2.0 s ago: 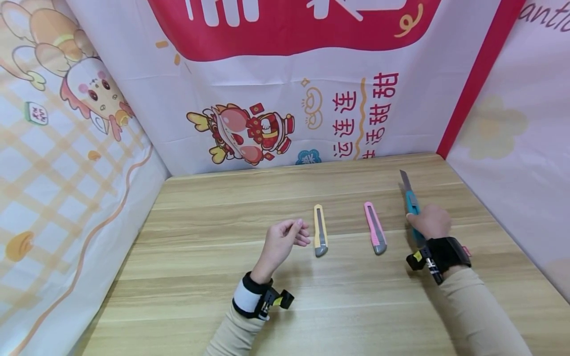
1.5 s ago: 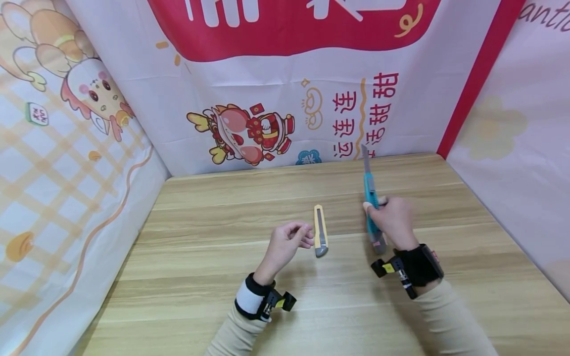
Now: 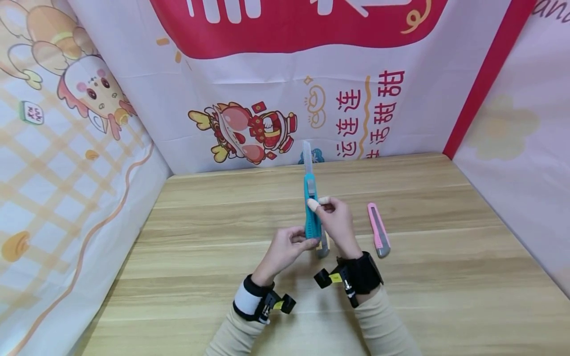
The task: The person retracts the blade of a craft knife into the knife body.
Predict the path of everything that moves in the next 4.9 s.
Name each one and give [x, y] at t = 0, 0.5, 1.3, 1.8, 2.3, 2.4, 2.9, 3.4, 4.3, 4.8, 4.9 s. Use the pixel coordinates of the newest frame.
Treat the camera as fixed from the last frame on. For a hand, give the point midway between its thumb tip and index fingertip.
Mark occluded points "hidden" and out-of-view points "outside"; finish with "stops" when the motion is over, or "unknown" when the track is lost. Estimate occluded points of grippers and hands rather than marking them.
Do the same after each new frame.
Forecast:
teal craft knife: [312, 202] [320, 213] stops
left hand: [314, 237] [320, 249] [322, 254] [321, 253] [321, 252] [320, 251] [320, 251] [321, 252] [320, 250] stops

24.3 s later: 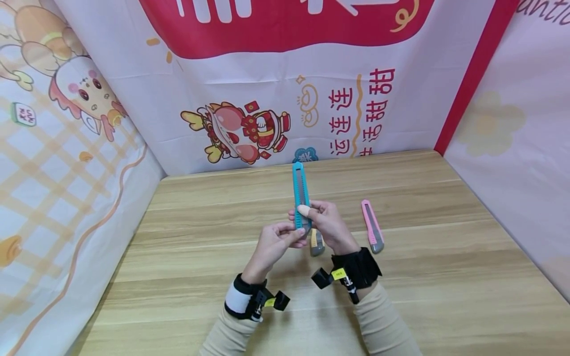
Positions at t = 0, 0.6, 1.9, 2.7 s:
teal craft knife: [302, 197] [302, 195] [353, 201] [414, 215]
right hand: [292, 206] [295, 201] [347, 207] [412, 225]

